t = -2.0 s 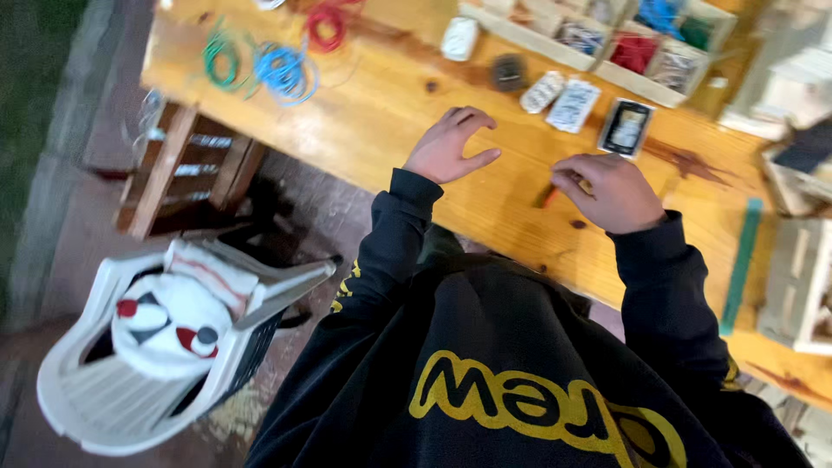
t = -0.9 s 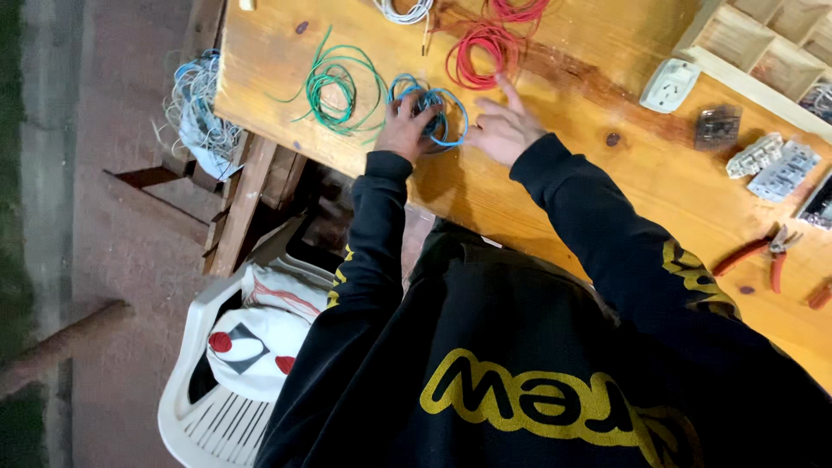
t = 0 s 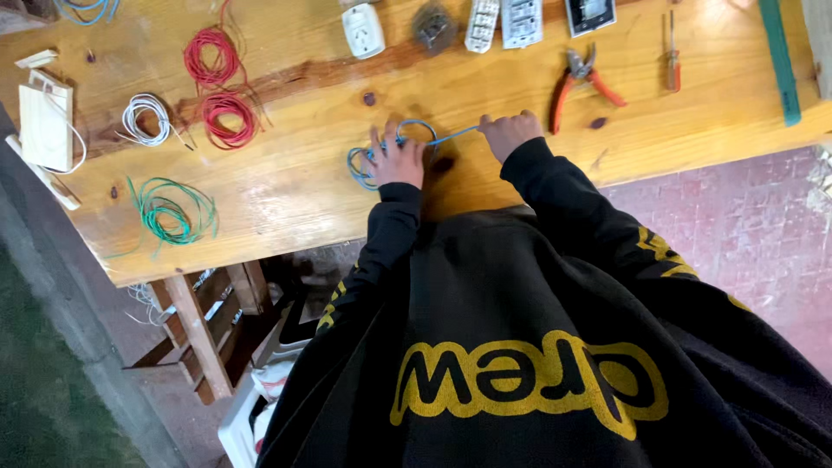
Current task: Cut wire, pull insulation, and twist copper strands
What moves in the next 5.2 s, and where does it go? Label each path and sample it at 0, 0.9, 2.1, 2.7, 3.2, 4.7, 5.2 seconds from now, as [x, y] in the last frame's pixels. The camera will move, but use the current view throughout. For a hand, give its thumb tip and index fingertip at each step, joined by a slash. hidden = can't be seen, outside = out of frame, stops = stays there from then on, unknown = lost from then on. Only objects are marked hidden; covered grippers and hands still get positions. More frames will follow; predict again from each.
coil of blue wire: [385, 153] [417, 143] stops
orange-handled cutters: [581, 78] [581, 78] [512, 139] [507, 138] [509, 140] [502, 142] [501, 140]
left hand: [424, 141]/[410, 149] [460, 137]/[470, 126] [468, 122]/[474, 119] [482, 126]/[479, 120] [481, 125]/[485, 128] [481, 127]/[481, 130] [476, 126]/[479, 134]
right hand: [499, 130]/[487, 121] [562, 122]/[629, 97] [508, 157]/[511, 152] [496, 153]/[505, 155] [504, 158]/[506, 158] stops

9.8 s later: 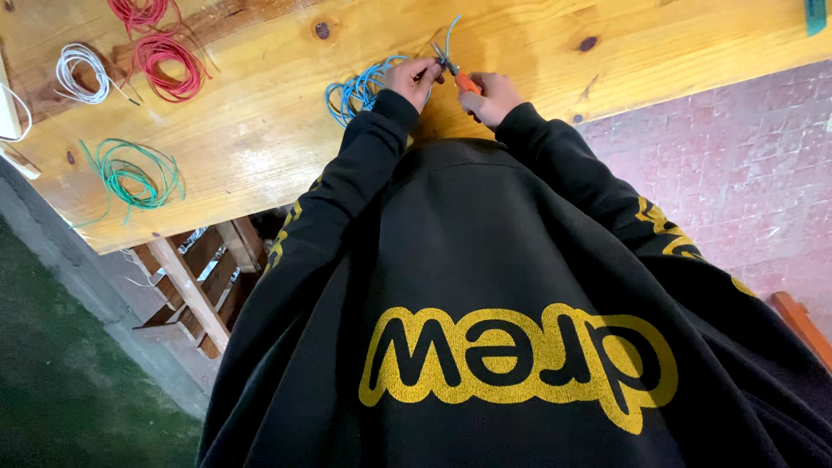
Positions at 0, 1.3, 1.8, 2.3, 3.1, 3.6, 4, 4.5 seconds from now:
right hand: [463, 98]/[471, 104] [462, 98]/[469, 104] [464, 106]/[463, 96] [467, 103]/[464, 104] [467, 105]/[459, 104] [460, 104]/[460, 107] [454, 105]/[452, 103] [448, 83]/[463, 101]

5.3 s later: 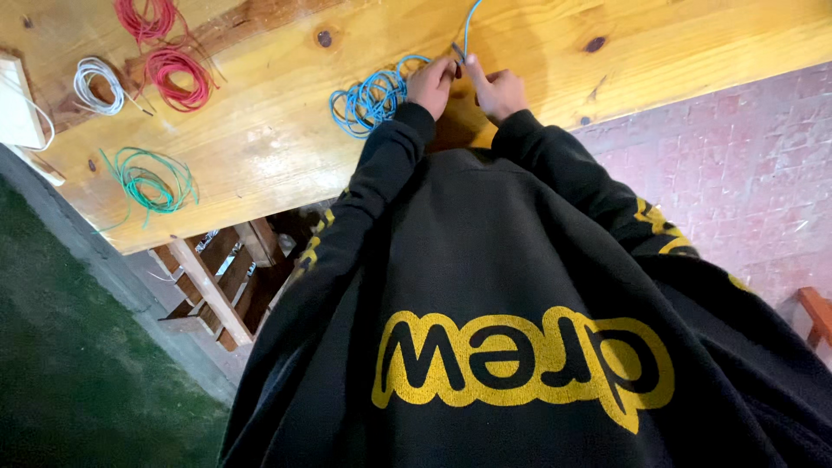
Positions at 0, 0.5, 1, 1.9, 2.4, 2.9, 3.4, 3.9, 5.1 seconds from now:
coil of blue wire: [368, 101] [372, 100] [371, 101] [371, 102] [283, 121] [280, 115] [278, 122] [272, 130] [216, 146]
orange-handled cutters: [464, 62] [473, 73] [473, 69] [544, 25] [517, 78] [535, 44] [551, 26] stops
short piece of blue wire: hidden hidden hidden outside [496, 21] outside stops
left hand: [450, 71]/[455, 76] [456, 73]/[455, 80] [455, 72]/[456, 73] [449, 72]/[444, 75] [332, 83]/[302, 70] [334, 133]/[286, 115] [273, 152]/[255, 161] [314, 130]/[291, 141] [219, 138]/[205, 158]
right hand: [466, 55]/[481, 104] [459, 76]/[490, 97] [461, 74]/[493, 94] [528, 28]/[553, 63] [505, 86]/[533, 97] [522, 59]/[557, 36] [468, 48]/[485, 17] [286, 127]/[279, 113] [315, 134]/[305, 117]

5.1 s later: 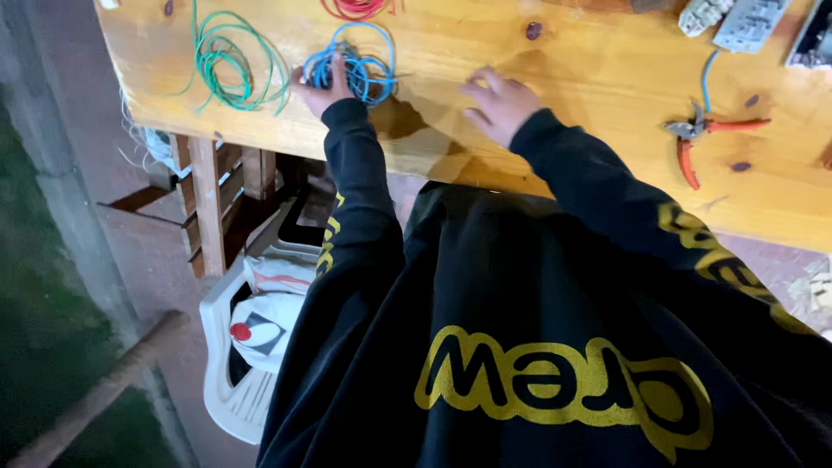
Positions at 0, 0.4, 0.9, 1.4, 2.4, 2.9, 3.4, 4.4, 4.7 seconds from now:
orange-handled cutters: [695, 130] [695, 130] [663, 132] [664, 143] [809, 228] outside outside outside outside
short piece of blue wire: [706, 81] [706, 81] [706, 81] [642, 96] outside outside outside outside outside
left hand: [336, 55]/[301, 66] [297, 66]/[278, 72] [611, 99]/[655, 96] [585, 99]/[599, 88] [813, 205]/[811, 198] [802, 242]/[772, 254] [826, 302]/[789, 310] [821, 281]/[793, 290] [782, 221]/[803, 222]
right hand: [465, 111]/[461, 89] [643, 145]/[672, 128] [673, 168]/[676, 166] [699, 134]/[698, 136] [808, 277]/outside outside outside outside outside

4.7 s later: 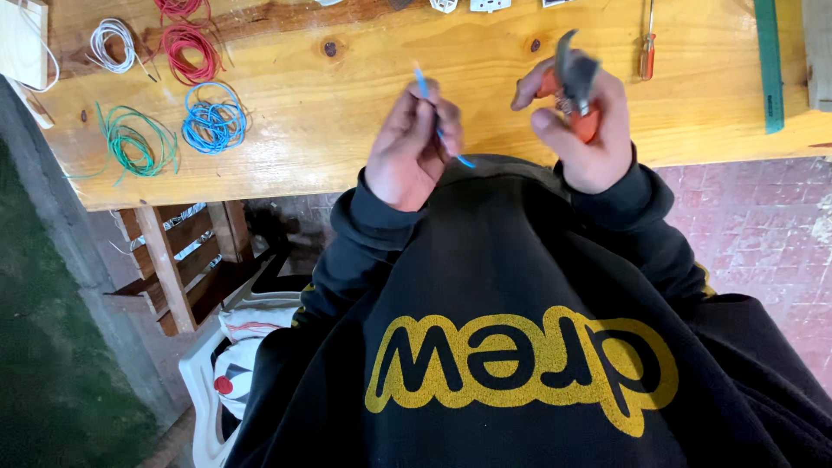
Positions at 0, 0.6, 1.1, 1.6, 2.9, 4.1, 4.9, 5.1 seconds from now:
orange-handled cutters: [576, 88] [512, 139] [541, 106] [534, 96] [500, 108] [494, 117] stops
short piece of blue wire: [437, 124] [423, 111] [442, 113] [453, 127] [470, 73] [480, 83] stops
left hand: [428, 110]/[437, 105] [406, 95]/[403, 93] [388, 97]/[407, 102] [474, 131]/[469, 95] [458, 89]/[469, 99] [468, 100]/[466, 107] [456, 96]/[474, 107] [455, 101]/[471, 109]
right hand: [536, 108]/[532, 93] [460, 146]/[480, 127] [479, 118]/[513, 113] [486, 132]/[512, 121] [488, 131]/[501, 117] [492, 140]/[485, 130] [491, 139]/[488, 109] [490, 140]/[488, 109]

